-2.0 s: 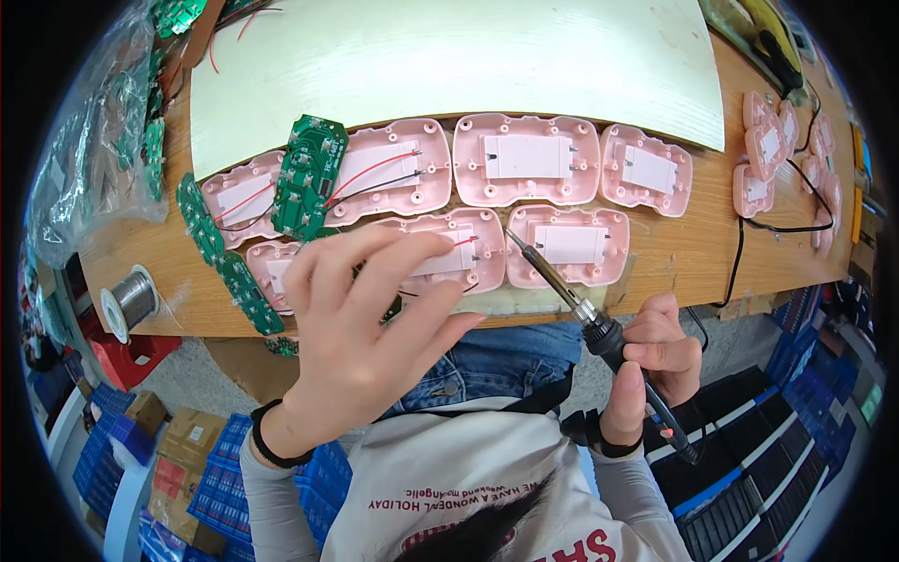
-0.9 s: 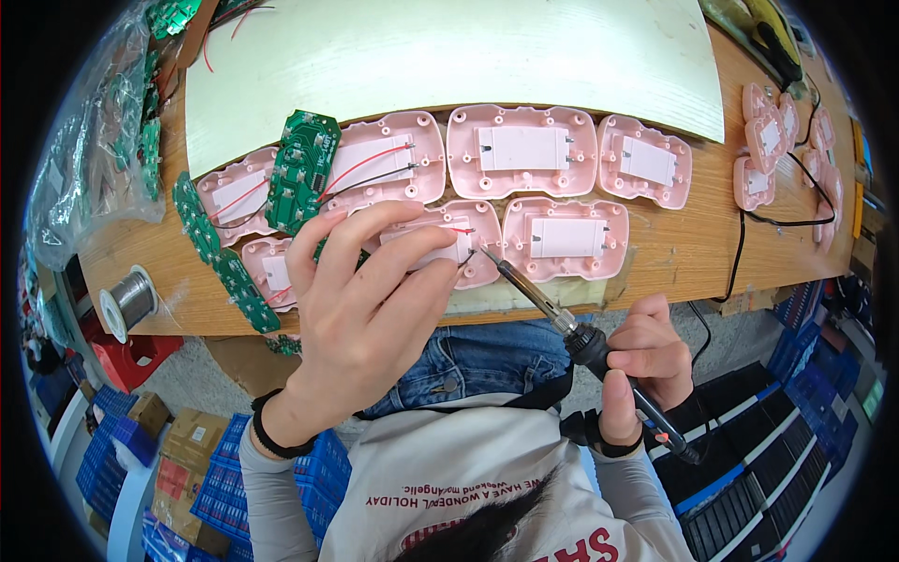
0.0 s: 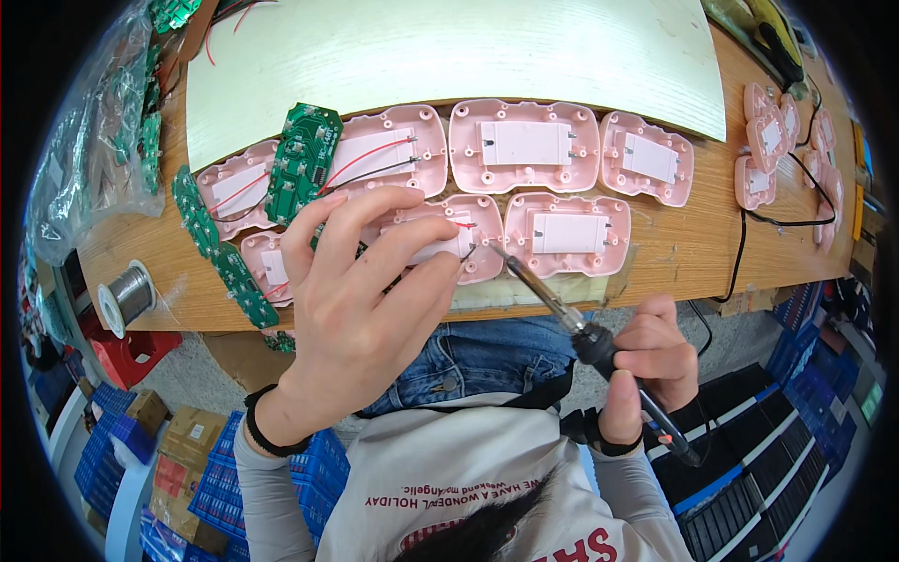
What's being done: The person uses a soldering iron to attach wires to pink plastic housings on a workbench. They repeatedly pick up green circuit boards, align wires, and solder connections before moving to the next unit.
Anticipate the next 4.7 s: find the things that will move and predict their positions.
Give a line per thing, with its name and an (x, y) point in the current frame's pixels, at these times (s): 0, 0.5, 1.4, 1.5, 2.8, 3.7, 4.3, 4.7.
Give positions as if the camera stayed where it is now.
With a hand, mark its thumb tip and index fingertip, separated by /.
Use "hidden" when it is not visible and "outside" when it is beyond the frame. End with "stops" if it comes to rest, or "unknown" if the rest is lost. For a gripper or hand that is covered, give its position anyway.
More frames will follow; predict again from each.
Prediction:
black soldering iron: (594, 344) (745, 241) (725, 224) (726, 224) (730, 221) (735, 222) (665, 255) (653, 253)
green circuit board with wires: (344, 250) (343, 247) (337, 273) (337, 273) (337, 273) (337, 273) hidden hidden
green circuit board with wires: hidden hidden hidden hidden hidden (512, 17) (466, 90) (466, 73)
left hand: (431, 275)/(433, 269) (431, 274)/(436, 266) outside outside outside (548, 45)/(547, 28) (509, 174)/(523, 154) (504, 162)/(523, 147)
right hand: (608, 367)/(632, 353) (745, 275)/(755, 273) (724, 251)/(733, 250) (727, 251)/(734, 250) (736, 247)/(740, 245) (744, 248)/(745, 246) (672, 283)/(695, 272) (664, 275)/(684, 270)

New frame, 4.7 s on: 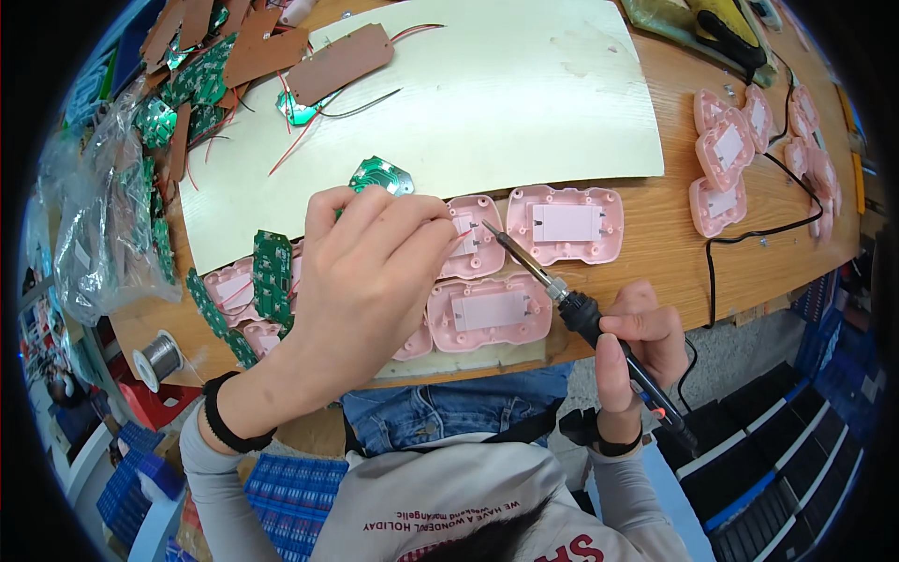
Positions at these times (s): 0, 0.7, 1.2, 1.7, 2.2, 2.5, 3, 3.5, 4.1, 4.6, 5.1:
black soldering iron: (579, 312) (596, 310) (583, 309) (580, 308) (576, 307) (573, 308) (594, 312) (596, 313) (602, 318) (584, 326) (578, 328)
green circuit board with wires: (379, 183) (374, 190) (377, 182) (378, 178) (379, 171) (372, 166) (372, 162) (384, 169) (384, 180) (378, 185) (366, 197)
left hand: (425, 254)/(436, 240) (421, 247)/(430, 238) (437, 244)/(445, 231) (431, 246)/(439, 235) (436, 241)/(436, 236) (437, 240)/(435, 239) (437, 237)/(435, 235) (435, 249)/(441, 234) (419, 267)/(429, 253) (433, 262)/(444, 244) (430, 262)/(447, 248)
right hand: (594, 330)/(611, 325) (614, 330)/(627, 324) (600, 328)/(614, 321) (596, 328)/(613, 323) (593, 326)/(609, 321) (588, 331)/(607, 326) (607, 334)/(628, 324) (611, 336)/(631, 326) (618, 342)/(637, 331) (601, 347)/(618, 339) (593, 350)/(611, 343)

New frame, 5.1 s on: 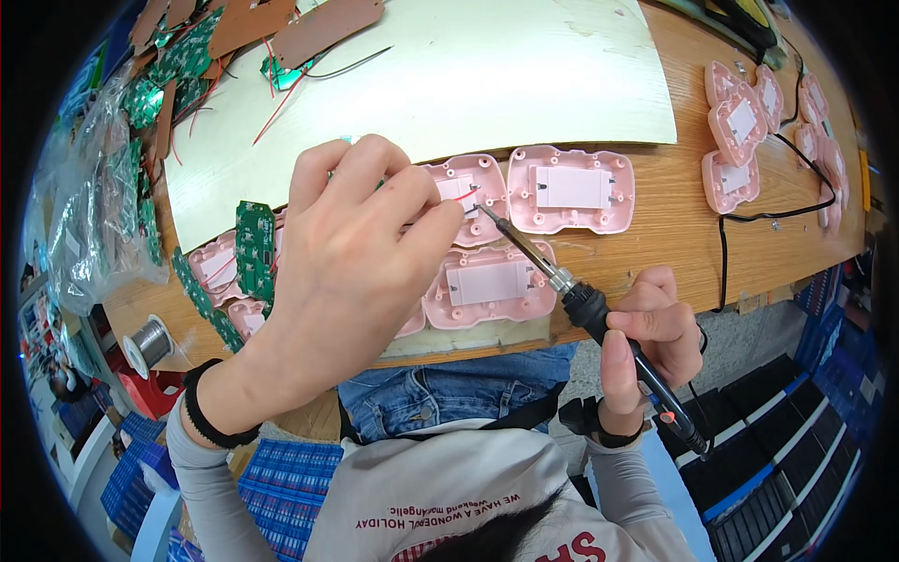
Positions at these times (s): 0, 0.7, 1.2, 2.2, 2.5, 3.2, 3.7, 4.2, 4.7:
black soldering iron: (584, 305) (690, 287) (719, 232) stops
green circuit board with wires: (351, 160) (344, 167) (347, 181) (353, 210) stops
green circuit board with wires: (327, 30) (327, 30) (327, 30) (363, 83) (384, 51) (465, 70) (428, 71) (419, 65) (391, 115)
left hand: (422, 231)/(440, 214) (421, 231)/(440, 216) (438, 226)/(450, 198) (339, 108)/(368, 59) (350, 34)/(363, 29) (485, 61)/(484, 49) (468, 44)/(464, 44) (451, 105)/(506, 58) (425, 49)/(441, 26)
right hand: (601, 330)/(622, 322) (707, 318)/(722, 316) (721, 265)/(731, 261) (727, 259)/(727, 255) stops

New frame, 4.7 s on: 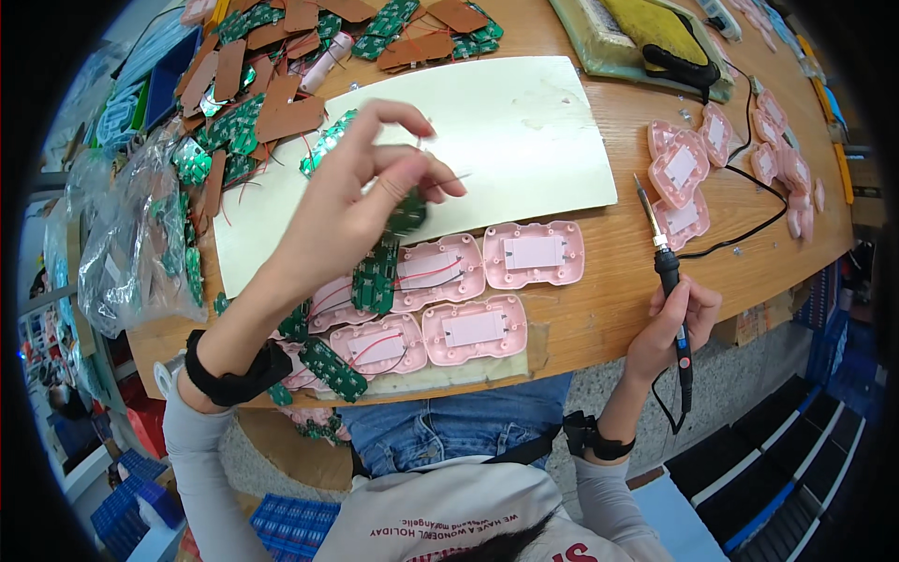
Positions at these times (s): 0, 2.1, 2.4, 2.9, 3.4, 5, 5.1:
black soldering iron: (667, 266) (580, 386) (595, 381) (599, 382) (599, 389) (648, 318) (643, 315)
green circuit board with wires: (403, 208) (414, 294) stops
left hand: (424, 163)/(433, 143) (471, 336)/(477, 328) (472, 339)/(476, 326) (473, 362)/(479, 341) (470, 356)/(478, 345) (479, 350)/(482, 341) (481, 352)/(484, 341)
right hand: (682, 285)/(681, 284) (590, 406)/(605, 396) (602, 403)/(621, 390) (608, 401)/(626, 388) (609, 409)/(628, 394) (660, 357)/(670, 347) (654, 349)/(664, 340)

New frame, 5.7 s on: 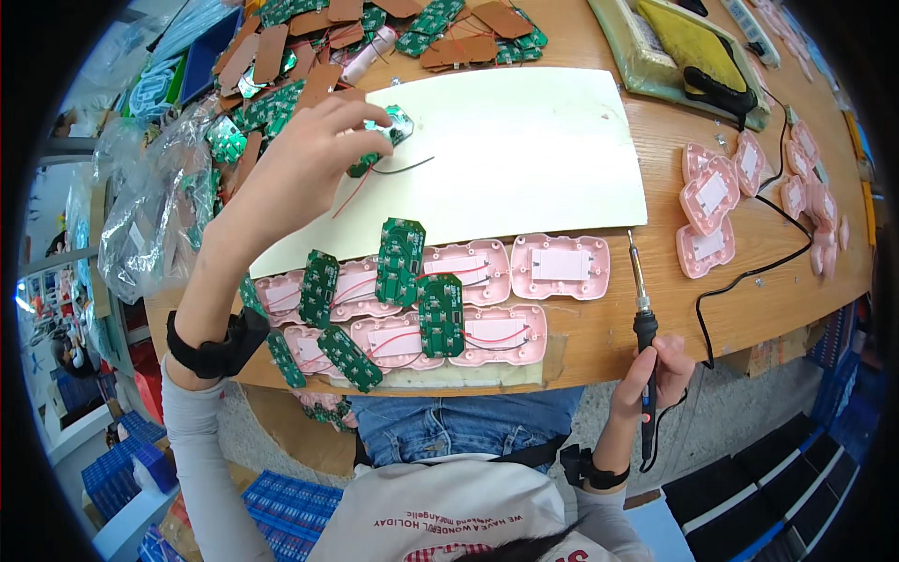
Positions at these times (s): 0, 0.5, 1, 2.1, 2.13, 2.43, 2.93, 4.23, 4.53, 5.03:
black soldering iron: (646, 326) (644, 329) (647, 332) (634, 347) (633, 348) (634, 350) (633, 346) (655, 331) (653, 331) (645, 356)
green circuit board with wires: (377, 140) (384, 131) (401, 165) (511, 201) (512, 202) (518, 202) (521, 201) (515, 191) (510, 191) (491, 196)
left hand: (352, 160)/(376, 149) (361, 190)/(370, 188) (424, 120)/(424, 117) (560, 264)/(562, 258) (560, 264)/(562, 258) (561, 260)/(561, 256) (563, 261)/(565, 256) (543, 283)/(559, 270) (541, 280)/(555, 269) (560, 269)/(567, 260)
right hand: (650, 347)/(656, 345) (649, 350)/(655, 349) (653, 351)/(660, 353) (639, 366)/(654, 360) (639, 366)/(653, 361) (640, 370)/(653, 363) (639, 366)/(654, 358) (663, 352)/(672, 346) (660, 351)/(672, 347) (653, 375)/(666, 367)

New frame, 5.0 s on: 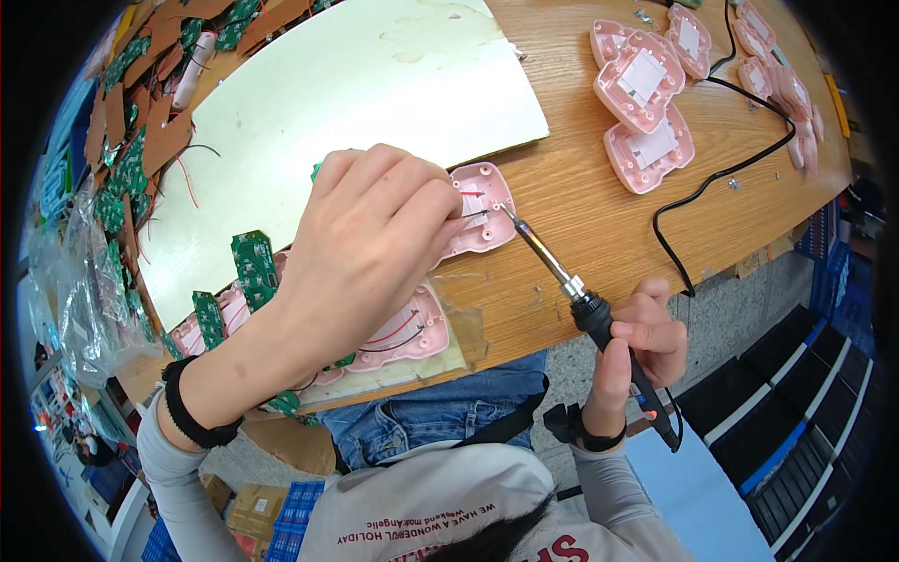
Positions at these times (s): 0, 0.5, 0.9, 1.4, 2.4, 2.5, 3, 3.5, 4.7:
black soldering iron: (591, 313) (581, 312) (577, 311) (607, 313) (580, 310) (578, 310) (628, 306) (625, 282) (638, 248)
green circuit board with wires: (343, 358) (343, 358) (343, 358) (343, 358) (343, 358) (343, 358) (343, 358) (343, 358) (340, 332)
green circuit board with wires: (320, 171) (317, 173) (316, 174) (314, 175) (314, 173) (314, 173) (316, 174) (317, 174) (356, 289)
pink plastic housing: (464, 212) (464, 212) (464, 212) (464, 212) (464, 212) (464, 212) (464, 212) (464, 212) (450, 345)
pink plastic housing: (399, 327) (399, 327) (399, 327) (399, 327) (399, 327) (399, 327) (399, 327) (399, 327) (454, 390)
right hand: (608, 336)/(623, 325) (595, 334)/(614, 323) (595, 333)/(611, 323) (624, 340)/(642, 330) (594, 335)/(613, 323) (594, 335)/(613, 323) (645, 335)/(656, 329) (640, 305)/(652, 303) (658, 273)/(654, 273)

